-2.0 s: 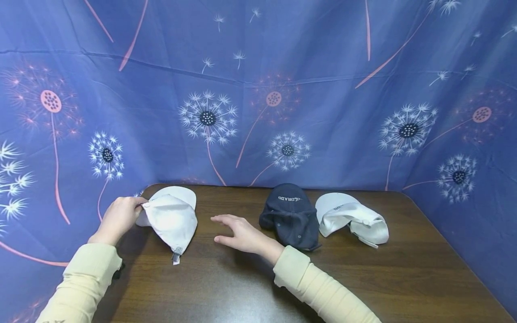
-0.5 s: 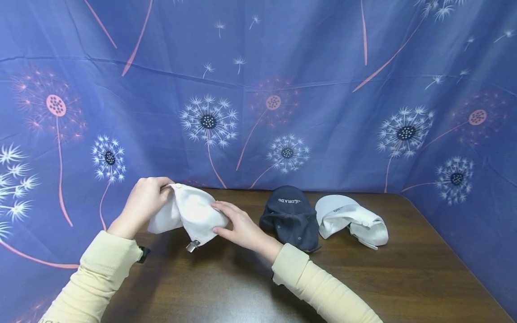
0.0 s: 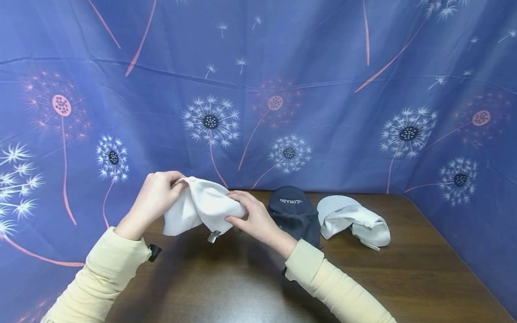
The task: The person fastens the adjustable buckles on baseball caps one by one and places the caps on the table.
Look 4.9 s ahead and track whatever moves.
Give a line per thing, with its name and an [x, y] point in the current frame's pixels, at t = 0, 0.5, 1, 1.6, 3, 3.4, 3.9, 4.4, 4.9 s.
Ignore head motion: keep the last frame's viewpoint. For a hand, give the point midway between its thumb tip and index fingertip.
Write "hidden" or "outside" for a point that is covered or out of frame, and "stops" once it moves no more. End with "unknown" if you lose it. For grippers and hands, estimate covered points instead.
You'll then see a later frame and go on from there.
white baseball cap with black lettering: [202, 206] [215, 207] [231, 211] [251, 221] [265, 220] stops
left hand: [189, 183] [205, 182] [219, 188] [236, 197] [250, 224] [258, 234] [250, 230] [249, 227] [246, 216]
right hand: [229, 209] [249, 210] [267, 209] [285, 210] [297, 213] [296, 213] [296, 215] [298, 213] [299, 210]

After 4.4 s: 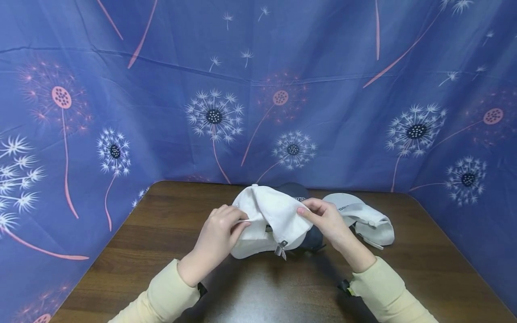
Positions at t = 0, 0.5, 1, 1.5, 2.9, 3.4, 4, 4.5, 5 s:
white baseball cap with black lettering: [269, 220] [267, 219] [264, 219] [262, 220] [264, 219] [265, 220] [269, 228] [262, 234] [261, 234]
left hand: [253, 225] [250, 214] [248, 209] [249, 208] [249, 211] [248, 214] [278, 212] [287, 205] [290, 201]
right hand: [303, 211] [304, 208] [301, 222] [295, 236] [307, 220] [311, 208] [308, 209] [307, 210] [304, 211]

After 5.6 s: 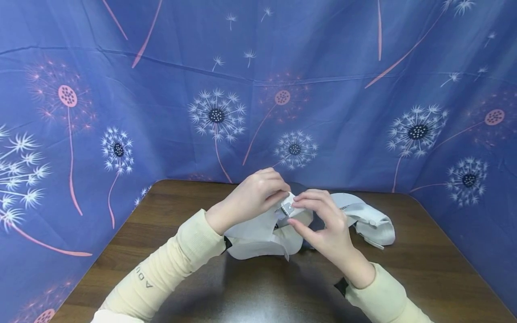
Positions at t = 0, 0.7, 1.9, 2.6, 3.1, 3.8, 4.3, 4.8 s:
white baseball cap with black lettering: [263, 231] [263, 231] [263, 231] [271, 236] [277, 234] stops
left hand: [294, 194] [295, 194] [295, 197] [292, 206] [289, 211] stops

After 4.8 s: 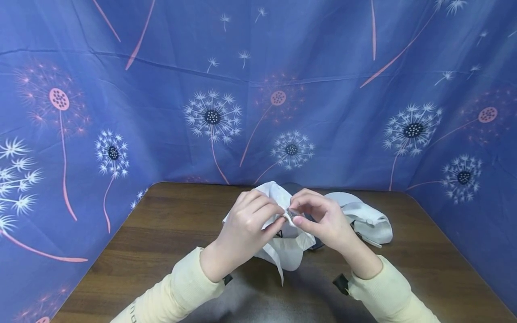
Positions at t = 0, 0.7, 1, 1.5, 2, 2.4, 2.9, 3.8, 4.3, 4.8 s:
white baseball cap with black lettering: [279, 235] [271, 221] [271, 222] [271, 222] [271, 223] [273, 223] [275, 223] [273, 237] [268, 238] [261, 237]
right hand: [297, 217] [299, 208] [299, 207] [299, 206] [299, 207] [300, 207] [301, 204] stops

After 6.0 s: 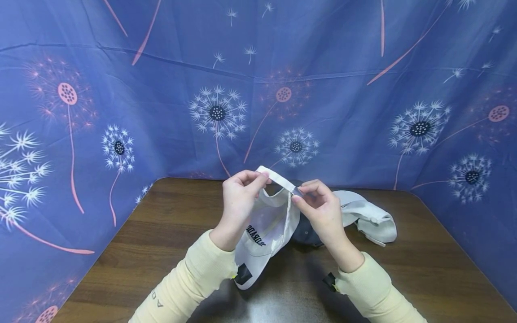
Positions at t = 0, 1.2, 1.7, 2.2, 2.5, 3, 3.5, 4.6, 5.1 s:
white baseball cap with black lettering: [266, 229] [267, 229] [268, 229] [269, 228] [270, 227] [271, 224] [278, 223] stops
left hand: [272, 177] [277, 183] [277, 182] [283, 187] [285, 189] [287, 184] [291, 175] [296, 178] [293, 186]
right hand: [301, 196] [297, 198] [296, 199] [296, 198] [296, 198] [297, 187] [300, 176] [297, 181] [299, 175]

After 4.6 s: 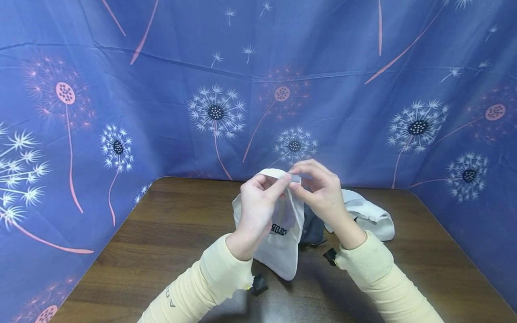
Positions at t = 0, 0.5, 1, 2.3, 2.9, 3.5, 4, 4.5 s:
white baseball cap with black lettering: [277, 224] [274, 224] [269, 221] [272, 230] [274, 229] [270, 241] [263, 245] [264, 249]
left hand: [293, 177] [291, 185] [284, 170] [290, 173] [289, 177] [290, 186] [286, 186] [284, 186]
right hand: [295, 180] [297, 174] [298, 172] [295, 171] [301, 177] [296, 184] [301, 183] [307, 182]

